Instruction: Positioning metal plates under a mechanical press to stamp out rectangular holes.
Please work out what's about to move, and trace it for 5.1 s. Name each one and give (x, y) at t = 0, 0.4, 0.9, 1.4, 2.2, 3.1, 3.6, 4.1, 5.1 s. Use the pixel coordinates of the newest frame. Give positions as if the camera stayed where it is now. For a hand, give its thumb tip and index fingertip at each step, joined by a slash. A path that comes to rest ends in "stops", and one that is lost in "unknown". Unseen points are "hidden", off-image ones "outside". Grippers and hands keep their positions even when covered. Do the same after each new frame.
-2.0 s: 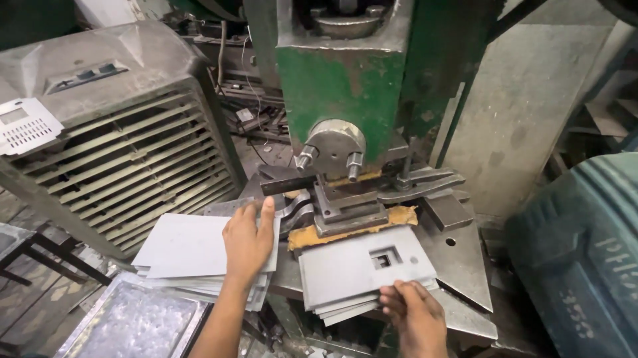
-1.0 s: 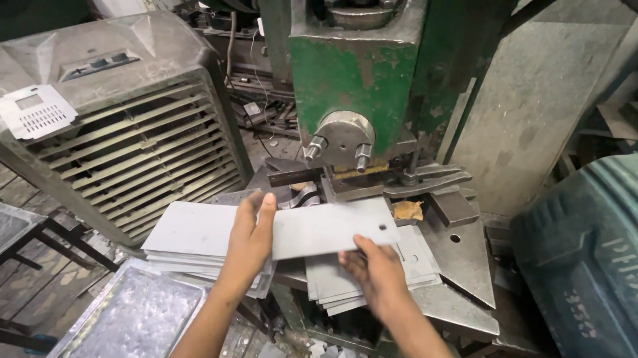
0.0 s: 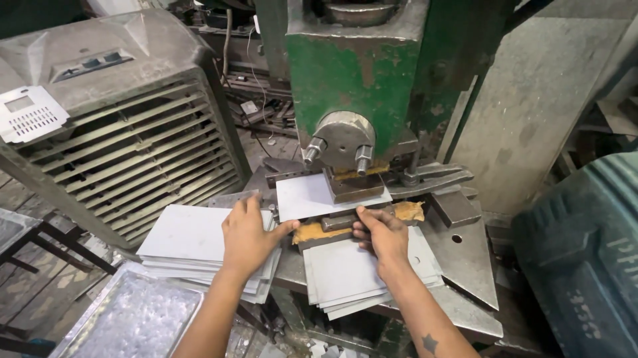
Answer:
grey metal plate: (329, 196) (331, 195) (332, 194) (331, 196) (332, 204) (370, 271) (365, 273) stops
grey metal plate: (199, 234) (199, 234) (199, 234) (199, 234) (199, 234) (208, 233) (277, 262) (334, 244) (323, 203)
left hand: (299, 226)/(256, 194) (296, 222)/(255, 199) (295, 220)/(255, 199) (297, 220)/(255, 199) (283, 209)/(272, 211) (195, 179)/(195, 187) (260, 213)/(277, 207) (239, 223)/(239, 220) (251, 229)/(244, 221)
right hand: (360, 210)/(361, 216) (361, 208)/(361, 214) (360, 208)/(361, 215) (361, 208)/(362, 216) (366, 201)/(361, 211) (394, 285)/(392, 318) (330, 266)/(322, 276) (368, 253)/(364, 258) (361, 216)/(357, 217)

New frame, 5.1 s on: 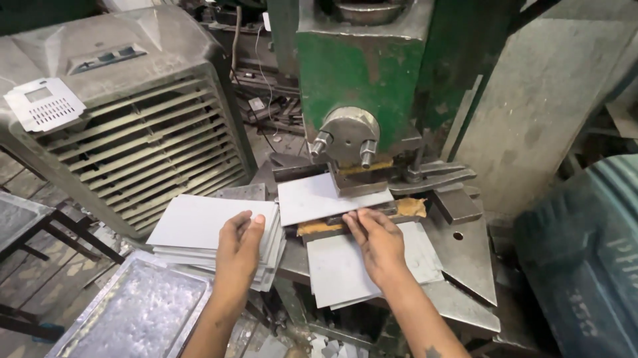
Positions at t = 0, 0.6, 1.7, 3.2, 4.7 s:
grey metal plate: (329, 197) (327, 191) (333, 189) (336, 189) (370, 258)
left hand: (258, 220)/(250, 213) (266, 224)/(254, 213) (275, 225)/(259, 214) (300, 211)/(264, 186) (277, 190)/(269, 193)
right hand: (365, 212)/(362, 212) (359, 199)/(357, 207) (366, 203)/(364, 210) (366, 204)/(365, 212) (391, 294)/(386, 312)

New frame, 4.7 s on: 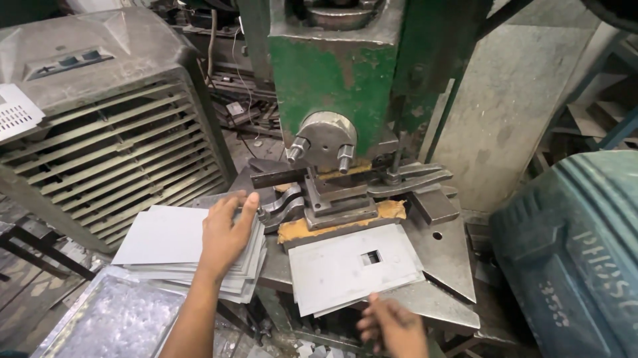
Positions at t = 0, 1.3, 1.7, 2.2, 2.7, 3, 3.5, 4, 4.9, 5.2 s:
grey metal plate: (181, 237) (287, 260) (310, 203) (311, 195) (315, 197) (316, 197) (315, 196) (315, 195) (347, 253) (354, 267)
left hand: (254, 200)/(247, 203) (291, 254)/(253, 228) (271, 234)/(240, 217) (277, 226)/(233, 200) (280, 225)/(231, 202) (280, 225)/(232, 203) (280, 225)/(231, 202) (280, 225)/(234, 202) (261, 212)/(250, 218) (248, 203)/(245, 205)
right hand: (373, 296)/(369, 315) (322, 280)/(316, 276) (350, 216)/(346, 217) (343, 207)/(343, 214) (347, 209)/(349, 217) (347, 209)/(349, 218) (346, 209)/(348, 216) (351, 207)/(348, 219) (367, 261)/(361, 261) (380, 277)/(370, 283)

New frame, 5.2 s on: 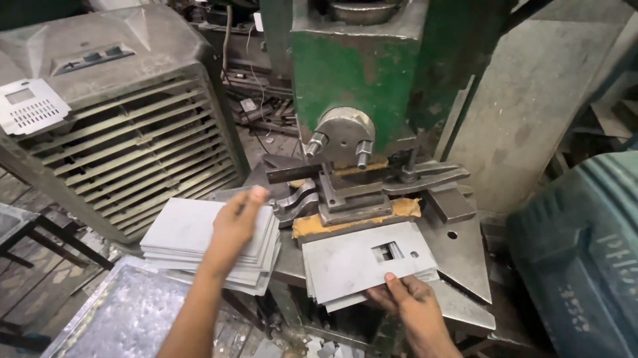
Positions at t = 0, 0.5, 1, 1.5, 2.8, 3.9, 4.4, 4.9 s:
grey metal plate: (201, 227) (232, 231) (332, 220) (326, 191) (329, 191) (331, 191) (329, 189) (349, 216)
left hand: (264, 195)/(260, 197) (244, 219)/(215, 199) (282, 228)/(252, 210) (301, 230)/(259, 198) (298, 216)/(253, 196) (297, 213)/(254, 189) (301, 215)/(264, 197) (268, 191)/(269, 206)
right hand: (393, 273)/(383, 279) (328, 301)/(318, 310) (366, 231)/(354, 238) (352, 205)/(353, 213) (369, 203)/(366, 211) (370, 202)/(368, 210) (378, 195)/(365, 209) (372, 224)/(370, 231)

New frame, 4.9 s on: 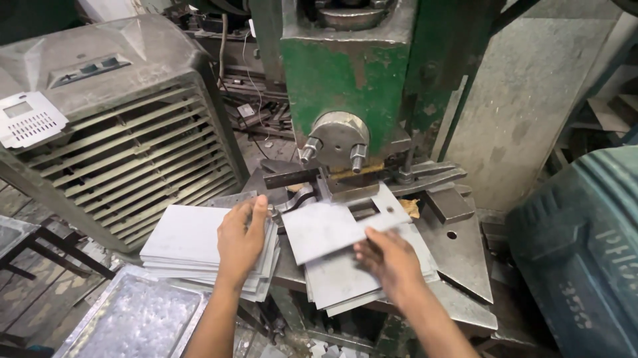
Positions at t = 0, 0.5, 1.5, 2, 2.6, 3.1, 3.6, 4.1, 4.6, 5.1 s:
grey metal plate: (345, 222) (364, 266) (358, 270) stops
grey metal plate: (201, 234) (203, 237) (323, 206) (315, 196) (324, 197) stops
left hand: (263, 200)/(265, 214) (212, 185)/(211, 188) (258, 223)/(247, 214) (286, 230)/(249, 201) (288, 223)/(244, 198) stops
right hand: (368, 229)/(367, 236) (383, 280)/(383, 303) (352, 220)/(348, 224) (345, 207)/(347, 218) (363, 205)/(363, 217) (366, 206)/(365, 216) stops

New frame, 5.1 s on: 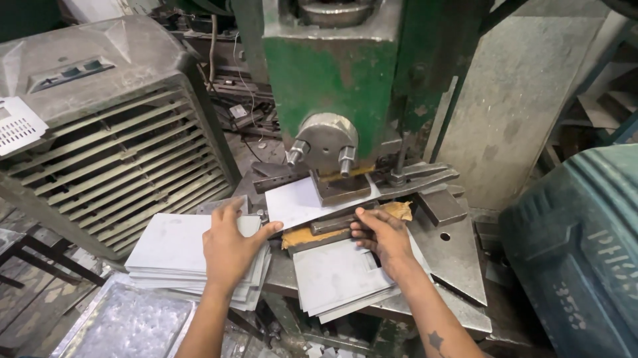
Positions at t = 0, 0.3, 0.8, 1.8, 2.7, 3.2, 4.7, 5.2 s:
grey metal plate: (319, 201) (318, 202) (346, 241) (350, 272) stops
grey metal plate: (186, 243) (186, 243) (186, 243) (267, 266) (312, 202) (314, 200) stops
left hand: (280, 226)/(240, 201) (272, 217)/(264, 213) (259, 211)/(251, 215) (281, 230)/(278, 223) (270, 242)/(240, 222) (280, 229)/(240, 203) stops
right hand: (360, 211)/(361, 218) (361, 211)/(360, 218) (373, 258)/(371, 261) (319, 278)/(315, 285) (350, 214)/(350, 215) (349, 211)/(349, 219) (352, 209)/(351, 216) (352, 208)/(355, 218)

